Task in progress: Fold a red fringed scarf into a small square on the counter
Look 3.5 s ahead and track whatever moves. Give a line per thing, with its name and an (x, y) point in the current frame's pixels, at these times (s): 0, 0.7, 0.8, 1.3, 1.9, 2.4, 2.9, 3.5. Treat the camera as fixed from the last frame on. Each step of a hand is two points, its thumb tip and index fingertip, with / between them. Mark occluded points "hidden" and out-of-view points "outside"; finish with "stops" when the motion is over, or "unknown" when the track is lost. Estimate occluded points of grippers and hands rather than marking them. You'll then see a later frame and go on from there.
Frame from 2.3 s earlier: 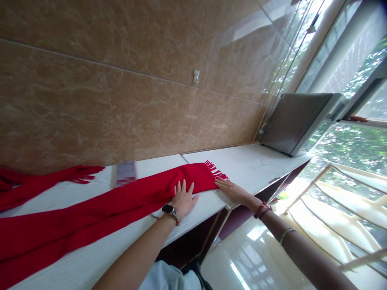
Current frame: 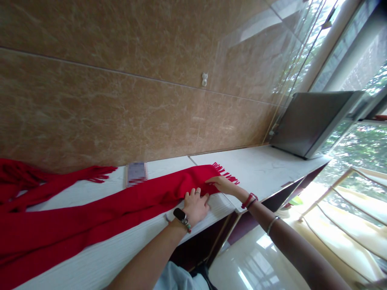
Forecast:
right hand: (215, 185)/(205, 185) (205, 185)/(200, 185) (203, 180)/(197, 179) (202, 178)/(196, 178) (204, 166)/(199, 167) (212, 164)/(207, 160) (219, 176)/(215, 171) (209, 171)/(205, 169)

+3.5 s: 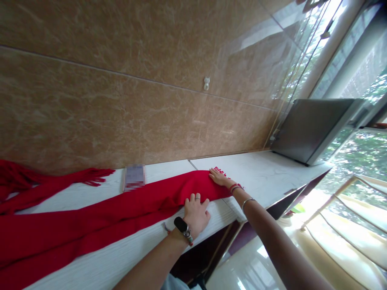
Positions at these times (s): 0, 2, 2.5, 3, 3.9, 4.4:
red fringed scarf: (127, 215) (117, 210) (113, 215) (113, 212) (126, 211) (124, 210)
left hand: (207, 211)/(208, 201) (104, 234)/(122, 217) (80, 233)/(100, 226) (145, 231)/(154, 211) (167, 201)/(173, 194) (169, 200)/(173, 196)
right hand: (210, 176)/(206, 174) (204, 189)/(203, 183) (203, 187)/(201, 184) (193, 186)/(191, 182) (197, 193)/(189, 192) (196, 194)/(192, 192)

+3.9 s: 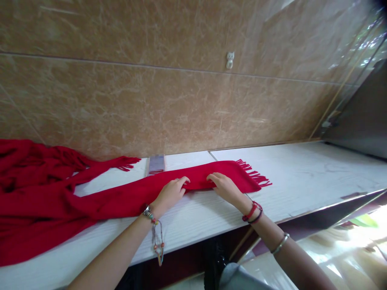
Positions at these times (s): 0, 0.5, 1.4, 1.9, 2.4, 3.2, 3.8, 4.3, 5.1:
left hand: (183, 188)/(190, 182) (185, 188)/(190, 185) (190, 195)/(193, 195) (185, 191)/(191, 191) (213, 186)/(217, 187) (219, 182)/(222, 175) (214, 181)/(215, 171) (191, 188)/(192, 179) (219, 194)/(222, 193)
right hand: (215, 184)/(206, 181) (214, 184)/(209, 182) (225, 184)/(220, 184) (226, 185)/(224, 187) (228, 190)/(221, 193) (228, 192)/(221, 193) (229, 191)/(221, 190) (231, 192)/(223, 192) (240, 188)/(234, 189)

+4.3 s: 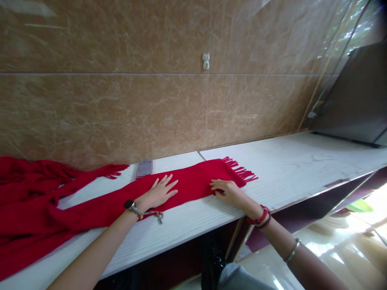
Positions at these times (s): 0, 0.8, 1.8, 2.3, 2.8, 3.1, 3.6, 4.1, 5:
red fringed scarf: (133, 193) (136, 201) (134, 202) (135, 203) (136, 203) (138, 202) (138, 201) (135, 202) (140, 203)
left hand: (177, 191)/(179, 181) (204, 195)/(207, 193) (217, 202)/(219, 190) (218, 206)/(222, 195) (218, 206)/(218, 194) (217, 206)/(219, 193) unknown
right hand: (216, 191)/(209, 192) (224, 187)/(220, 188) (228, 190)/(221, 188) (229, 194)/(223, 193) (221, 182)/(217, 173) (233, 183)/(227, 175) (244, 188)/(232, 186) (209, 180)/(199, 179) (221, 172)/(216, 167)

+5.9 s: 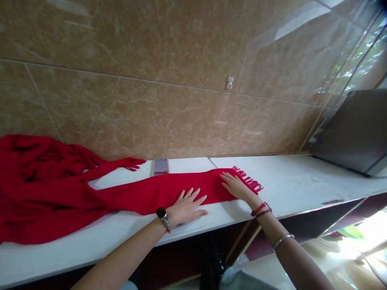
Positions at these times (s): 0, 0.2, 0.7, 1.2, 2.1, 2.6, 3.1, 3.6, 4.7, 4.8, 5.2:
left hand: (208, 212)/(206, 197) (202, 202)/(199, 190) (200, 196)/(194, 186) (200, 198)/(198, 188) (193, 195)/(195, 192) (192, 194)/(192, 194) (194, 197)/(193, 195) (194, 200)/(196, 201) (199, 214)/(200, 204) stops
right hand: (222, 183)/(218, 176) (208, 185)/(204, 175) (205, 190)/(201, 183) (205, 189)/(201, 183) (209, 194)/(206, 193) (207, 195)/(203, 191) (205, 192)/(204, 194) (208, 197)/(204, 198) (197, 187)/(188, 189) (198, 184)/(189, 184) (193, 183)/(187, 180)

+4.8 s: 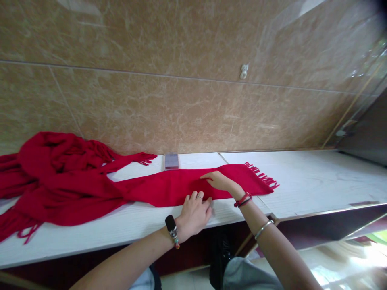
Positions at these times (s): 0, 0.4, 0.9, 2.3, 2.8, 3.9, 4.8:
left hand: (211, 208)/(211, 198) (212, 208)/(211, 199) (213, 213)/(212, 199) (210, 207)/(212, 199) (207, 205)/(214, 200) (205, 207)/(213, 199) (205, 202)/(212, 195)
right hand: (208, 179)/(200, 179) (203, 178)/(198, 174) (197, 172)/(194, 171) (196, 172)/(193, 170) (207, 162)/(207, 160) (219, 158)/(216, 158) (216, 181)/(211, 176)

